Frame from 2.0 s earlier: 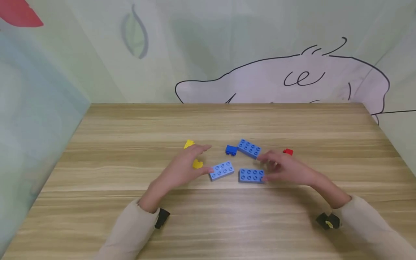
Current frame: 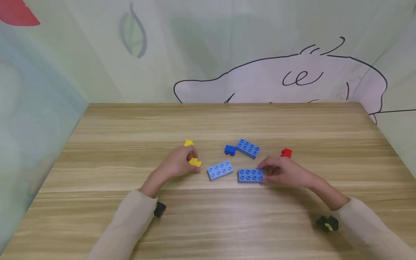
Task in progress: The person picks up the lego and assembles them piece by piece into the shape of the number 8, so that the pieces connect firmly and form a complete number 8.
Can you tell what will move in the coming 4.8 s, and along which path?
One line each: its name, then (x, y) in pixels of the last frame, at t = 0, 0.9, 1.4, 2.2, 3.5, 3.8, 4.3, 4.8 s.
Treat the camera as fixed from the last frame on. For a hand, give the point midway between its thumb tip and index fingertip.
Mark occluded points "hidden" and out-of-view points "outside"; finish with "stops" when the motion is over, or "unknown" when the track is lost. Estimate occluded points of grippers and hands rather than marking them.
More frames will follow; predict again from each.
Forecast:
small yellow brick: (195, 162) (193, 156) (212, 156) (243, 172) stops
left hand: (191, 163) (189, 156) (205, 156) (237, 172) stops

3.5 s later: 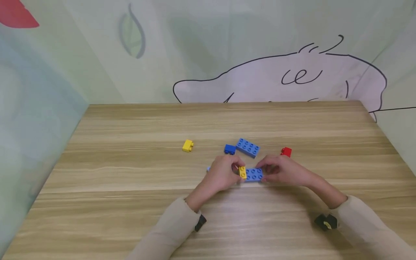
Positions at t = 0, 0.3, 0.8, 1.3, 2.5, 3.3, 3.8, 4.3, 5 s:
small red brick: (286, 152) (286, 152) (286, 152) (286, 152) (285, 153) (261, 171) stops
right hand: (251, 174) (251, 174) (250, 174) (251, 173) (275, 155) (253, 172) stops

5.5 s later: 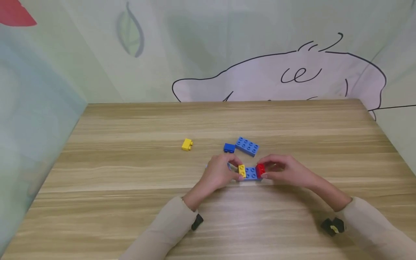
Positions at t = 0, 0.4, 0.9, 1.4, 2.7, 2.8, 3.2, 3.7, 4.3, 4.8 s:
long light blue brick: hidden hidden hidden hidden (218, 169) (218, 169) (218, 169) (219, 167) (238, 156) (252, 167)
left hand: (235, 171) (235, 171) (235, 171) (234, 169) (203, 171) (203, 171) (203, 171) (204, 169) (221, 158) (236, 168)

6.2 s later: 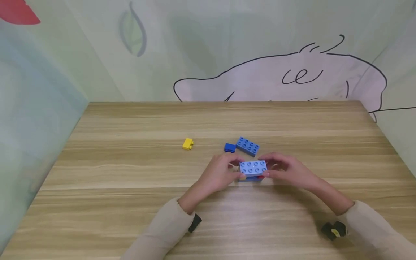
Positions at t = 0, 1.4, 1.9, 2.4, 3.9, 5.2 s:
small yellow brick: (188, 144) (188, 144) (188, 144) (188, 144) (194, 147) (246, 165)
left hand: (237, 168) (238, 170) (237, 170) (233, 164) (188, 147) (240, 165)

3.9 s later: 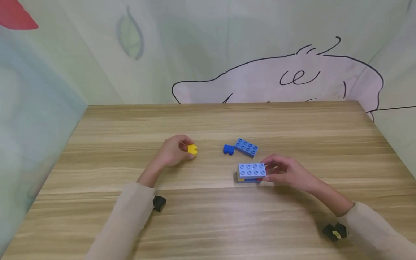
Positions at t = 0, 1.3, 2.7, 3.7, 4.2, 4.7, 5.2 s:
long blue brick: hidden (250, 181) hidden (250, 181) (248, 181) (243, 181) (242, 181)
long light blue brick: hidden (253, 171) hidden (253, 171) (250, 171) (246, 171) (244, 171)
small yellow brick: (192, 149) (244, 167) (243, 168) (243, 167) (241, 167) (235, 167) (234, 167)
left hand: (187, 149) (238, 167) (237, 168) (236, 168) (233, 168) (228, 167) (227, 168)

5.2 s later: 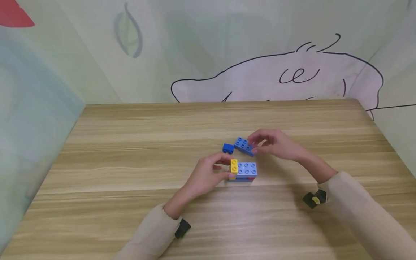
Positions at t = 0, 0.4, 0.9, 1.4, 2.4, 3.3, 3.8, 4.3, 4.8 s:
small yellow brick: (233, 178) (233, 178) (233, 178) (233, 178) (213, 178) stops
long blue brick: (242, 180) (242, 180) (242, 179) (241, 179) (222, 179) stops
small red brick: (251, 178) (251, 178) (251, 178) (251, 178) (232, 178) stops
long light blue brick: (244, 170) (244, 169) (244, 169) (244, 169) (224, 169) stops
small yellow brick: (234, 166) (234, 166) (234, 166) (234, 166) (214, 165) stops
small dark blue brick: (228, 148) (228, 148) (228, 148) (228, 148) (228, 148) (228, 148) (228, 147) (234, 148) (238, 161)
left hand: (226, 166) (226, 167) (226, 166) (226, 166) (207, 166) unknown
right hand: (242, 146) (244, 152) (246, 166) (246, 167) (227, 167) (219, 146) (220, 147) (228, 146) (230, 157)

